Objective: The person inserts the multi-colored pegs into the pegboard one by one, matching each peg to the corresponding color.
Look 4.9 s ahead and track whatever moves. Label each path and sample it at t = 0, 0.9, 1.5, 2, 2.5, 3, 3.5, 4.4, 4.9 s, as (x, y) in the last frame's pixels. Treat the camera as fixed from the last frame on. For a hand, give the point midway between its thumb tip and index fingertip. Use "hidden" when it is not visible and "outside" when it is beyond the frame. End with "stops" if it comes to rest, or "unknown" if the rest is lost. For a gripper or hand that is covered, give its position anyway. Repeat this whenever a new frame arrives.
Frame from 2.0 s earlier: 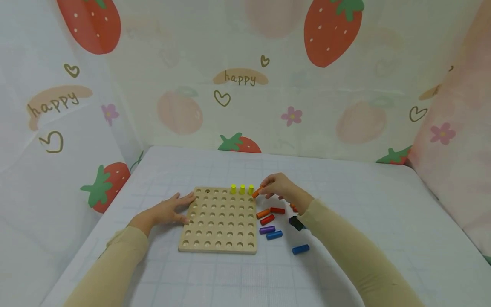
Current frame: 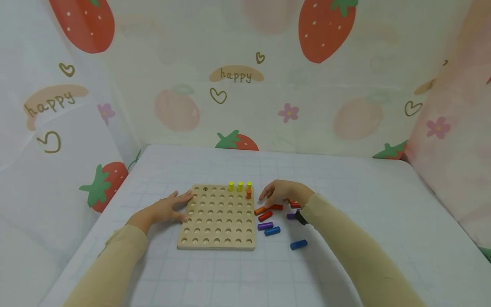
orange peg: (261, 210) (261, 210) (261, 206) (259, 202) (254, 193) (251, 185) (245, 186) (242, 193) (241, 193)
right hand: (258, 201) (261, 204) (259, 201) (258, 195) (253, 187) (249, 180) (243, 179) (240, 186) (238, 186)

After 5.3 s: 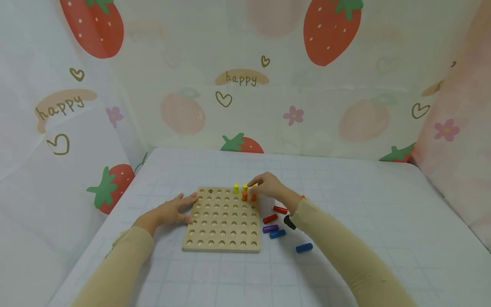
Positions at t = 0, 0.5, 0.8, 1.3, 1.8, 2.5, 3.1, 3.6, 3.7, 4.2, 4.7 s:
orange peg: (299, 201) (299, 201) (299, 201) (299, 201) (299, 201) (300, 201) (299, 199) (293, 188) (290, 185) (278, 181) (267, 181)
right hand: (245, 187) (267, 177) (278, 179) (293, 186) (296, 193) (295, 197) (295, 196) (291, 186) (289, 184) (278, 178) (267, 176)

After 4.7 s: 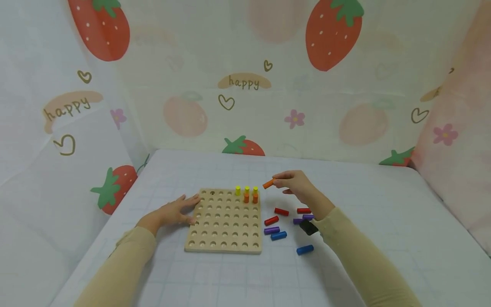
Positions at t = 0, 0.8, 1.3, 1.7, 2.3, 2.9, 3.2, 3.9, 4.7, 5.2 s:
orange peg: (269, 183) (251, 187) (244, 192) (241, 194) (240, 198) stops
right hand: (268, 178) (250, 182) (244, 185) (240, 188) (237, 192) (250, 185) (272, 184) (296, 202) stops

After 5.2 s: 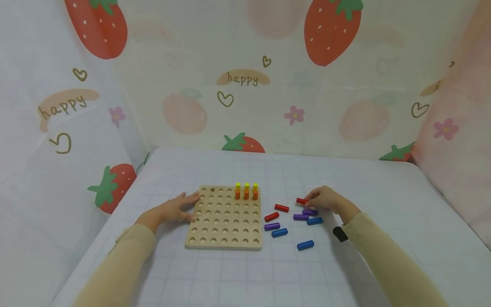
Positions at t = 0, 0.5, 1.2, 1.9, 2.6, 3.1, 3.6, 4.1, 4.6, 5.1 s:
red peg: (303, 201) (295, 192) (281, 186) (265, 194) (259, 200) (257, 202) stops
right hand: (298, 200) (291, 192) (279, 183) (264, 188) (256, 193) (255, 195) (253, 196) (263, 192) (278, 202) (280, 206)

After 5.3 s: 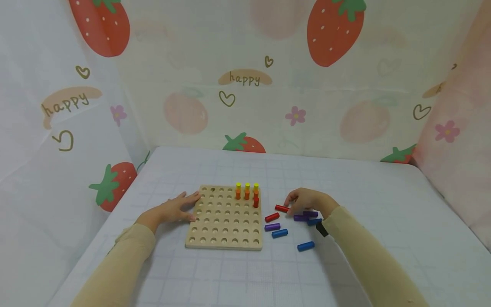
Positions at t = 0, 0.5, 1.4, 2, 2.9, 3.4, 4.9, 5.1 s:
red peg: (282, 208) (282, 207) (279, 195) (269, 191) (257, 192) (251, 195) (247, 202) (247, 202)
right hand: (281, 207) (281, 207) (278, 196) (269, 190) (258, 188) (253, 187) (246, 194) (245, 195)

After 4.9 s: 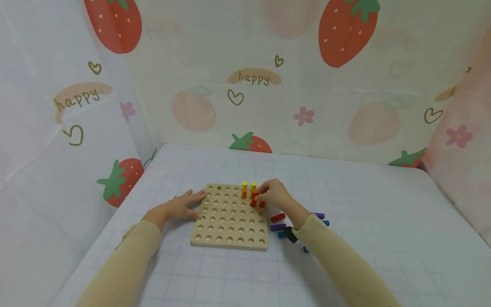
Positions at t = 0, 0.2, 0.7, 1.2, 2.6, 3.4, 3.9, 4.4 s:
red peg: (278, 217) (278, 217) (278, 217) (278, 217) (277, 214) (277, 201) (269, 194) (263, 190)
right hand: (252, 194) (251, 194) (252, 192) (267, 194) (275, 209) (276, 199) (269, 190) (262, 185)

